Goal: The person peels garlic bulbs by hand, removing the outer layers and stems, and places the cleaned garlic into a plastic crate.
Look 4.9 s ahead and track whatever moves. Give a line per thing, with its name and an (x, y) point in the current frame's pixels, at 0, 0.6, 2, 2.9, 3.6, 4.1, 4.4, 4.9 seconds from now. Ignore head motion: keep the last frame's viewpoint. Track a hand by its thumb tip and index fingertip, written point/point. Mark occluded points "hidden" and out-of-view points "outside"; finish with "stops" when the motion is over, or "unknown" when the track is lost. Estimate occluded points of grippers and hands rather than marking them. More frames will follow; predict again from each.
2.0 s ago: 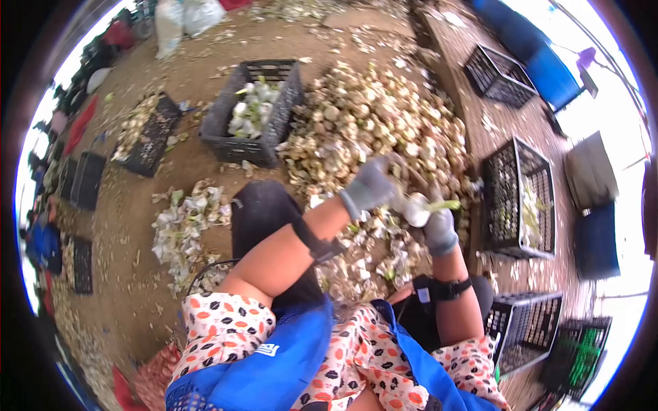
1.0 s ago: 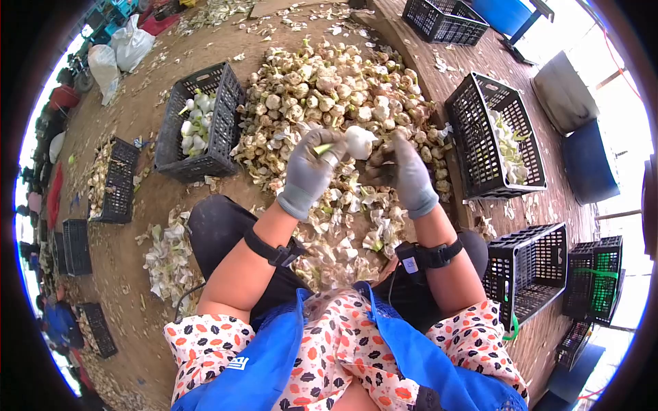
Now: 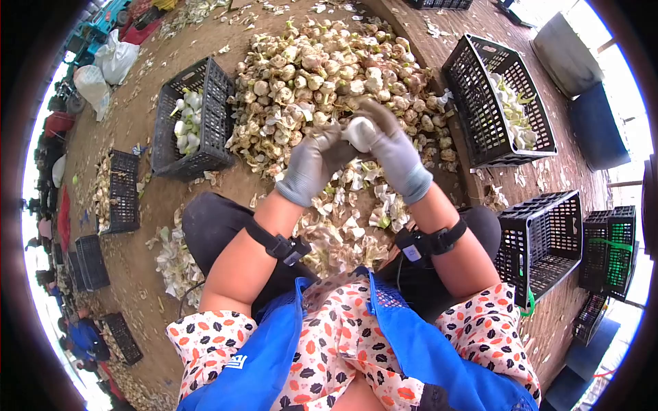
garlic bulb with green stem: (360, 134) (407, 144) hidden hidden hidden hidden hidden hidden
garlic bulb with green stem: hidden hidden (349, 123) (341, 127) (346, 122) (343, 194) (348, 154) (322, 106)
left hand: (334, 127)/(350, 122) (351, 190)/(353, 179) (317, 115)/(323, 102) (320, 110)/(329, 96) (314, 131)/(315, 99) (303, 120)/(318, 109) (321, 153)/(331, 122) (296, 110)/(301, 106)
right hand: (364, 120)/(360, 107) (404, 124)/(399, 123) (358, 131)/(357, 104) (352, 133)/(343, 121) (341, 133)/(347, 110) (340, 180)/(338, 208) (357, 137)/(347, 158) (357, 169)/(354, 144)

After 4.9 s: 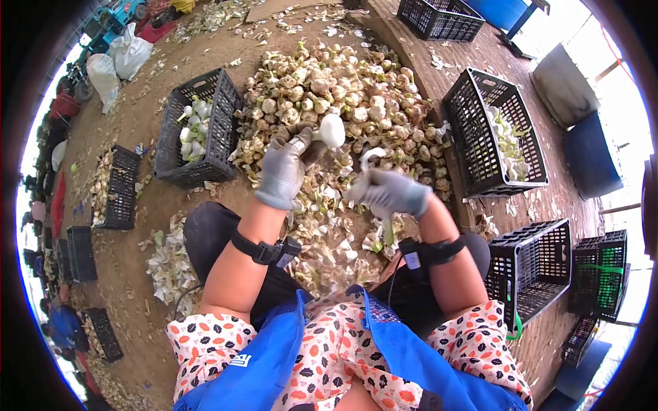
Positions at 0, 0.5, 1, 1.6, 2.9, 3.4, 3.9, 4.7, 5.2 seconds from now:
garlic bulb with green stem: (332, 130) (491, 134) hidden hidden hidden hidden hidden hidden hidden
garlic bulb with green stem: hidden hidden hidden hidden (355, 175) (358, 162) (361, 164) (362, 169) (370, 156)
left hand: (308, 132)/(312, 128) (313, 160)/(313, 134) (304, 161)/(308, 135) (297, 164)/(302, 144) (340, 170)/(344, 157) (346, 155)/(350, 146) (348, 163)/(347, 129) (339, 165)/(346, 148) (345, 167)/(351, 153)
right hand: (360, 192)/(358, 168) (501, 126)/(482, 122) (417, 166)/(421, 161) (365, 203)/(369, 187) (364, 168)/(348, 161) (356, 177)/(370, 156) (364, 179)/(365, 170) (358, 184)/(367, 165) (379, 158)/(381, 142)

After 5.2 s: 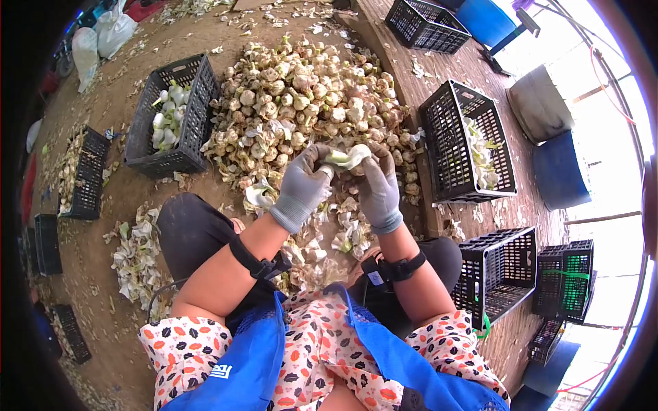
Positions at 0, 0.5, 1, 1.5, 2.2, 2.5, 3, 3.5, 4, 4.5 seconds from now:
garlic bulb with green stem: (357, 157) (345, 169) (359, 172) (355, 196) (342, 185) (351, 166) (345, 180) (360, 183) (345, 184) (349, 185)
left hand: (331, 166)/(337, 153) (334, 164)/(337, 152) (335, 187)/(344, 183) (300, 164)/(308, 146) (319, 183)/(326, 161) (337, 172)/(340, 163) (325, 174)/(338, 172) (339, 174)/(351, 174) (326, 175)/(351, 168) (342, 182)/(349, 170)
right hand: (367, 160)/(369, 144) (337, 183)/(361, 164) (373, 158)/(357, 162) (369, 173)/(342, 161) (354, 165)/(340, 164) (370, 161)/(368, 148) (354, 178)/(354, 186) (365, 189)/(374, 194) (394, 173)/(378, 175) (363, 193)/(371, 182)

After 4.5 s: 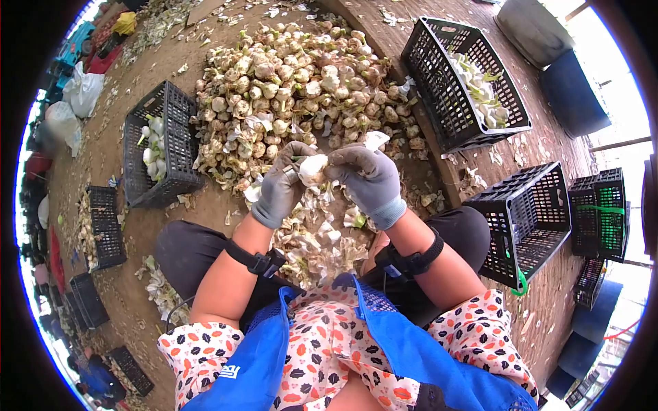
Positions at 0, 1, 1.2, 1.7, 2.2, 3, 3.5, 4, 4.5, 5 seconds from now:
garlic bulb with green stem: (313, 170) (323, 151) (319, 151) (321, 156) (305, 148) (322, 171) (465, 85) hidden hidden hidden
left hand: (305, 167)/(311, 152) (311, 161)/(311, 142) (318, 170)/(311, 144) (319, 177)/(314, 154) (288, 151)/(303, 130) (319, 179)/(318, 160) (340, 227)/(347, 203) (325, 239)/(338, 216) (315, 238)/(324, 214) (314, 244)/(322, 225)
right hand: (330, 173)/(335, 159) (328, 169)/(334, 164) (328, 169)/(333, 161) (332, 169)/(332, 166) (346, 156)/(340, 160) (326, 170)/(326, 148) (470, 81)/(453, 85) (367, 108)/(378, 94) (367, 90)/(382, 79) (354, 118)/(363, 111)

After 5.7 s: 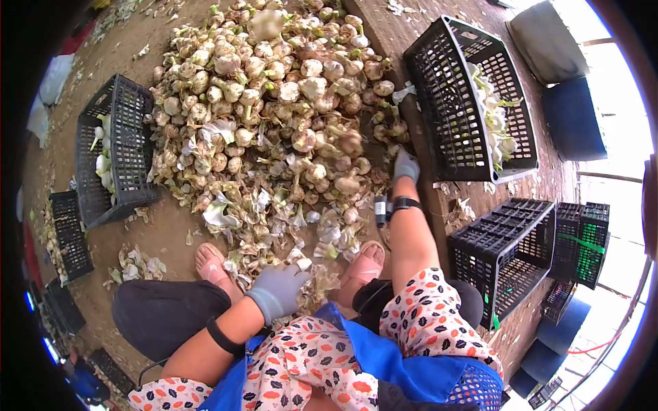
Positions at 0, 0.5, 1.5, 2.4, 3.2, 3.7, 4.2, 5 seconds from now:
large garlic bulb with green stem: hidden hidden hidden (259, 329) (270, 327) (283, 320) (278, 310) (272, 309)
left hand: (295, 296)/(306, 276) (291, 294)/(299, 275) (277, 320)/(284, 302) (221, 312)/(230, 291) (239, 320)/(237, 308) (235, 316)/(235, 317) (259, 326)/(253, 305) (252, 302)/(252, 295)
right hand: (397, 145)/(412, 155) (383, 141)/(405, 148) (274, 241)/(308, 223) (256, 327)/(249, 329) (277, 352)/(275, 304) (297, 303)/(270, 287) (278, 301)/(277, 281) (276, 300)/(273, 276)

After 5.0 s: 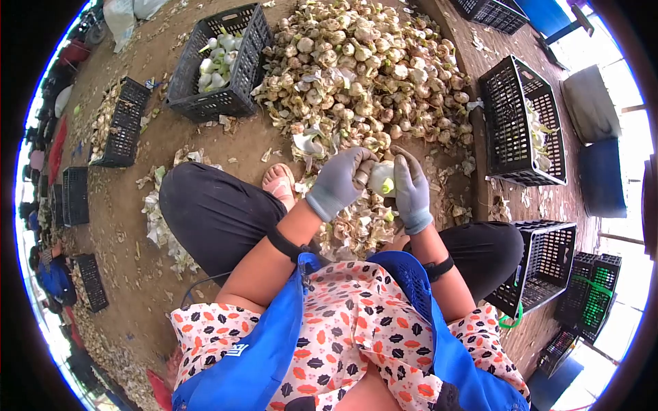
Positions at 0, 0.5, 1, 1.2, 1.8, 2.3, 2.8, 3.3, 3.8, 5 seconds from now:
large garlic bulb with green stem: (382, 178) (375, 174) (387, 163) (377, 155) (379, 157) (207, 19) hidden hidden hidden hidden
garlic bulb with green stem: hidden hidden hidden hidden hidden hidden (384, 141) (409, 151) (399, 168) (393, 166)
left hand: (370, 164)/(372, 159) (350, 187)/(360, 157) (360, 154)/(367, 147) (344, 147)/(355, 140) (353, 151)/(368, 143) (215, 37)/(216, 35) (372, 152)/(383, 140) (399, 131)/(406, 127) (389, 151)/(388, 123) (387, 185)/(399, 166)
right hand: (399, 160)/(392, 153) (393, 163)/(388, 150) (411, 163)/(407, 146) (437, 158)/(427, 144) (437, 162)/(432, 170) (352, 222)/(351, 215) (358, 217)/(354, 205) (416, 151)/(406, 145) (387, 178)/(409, 160) (408, 157)/(400, 148)

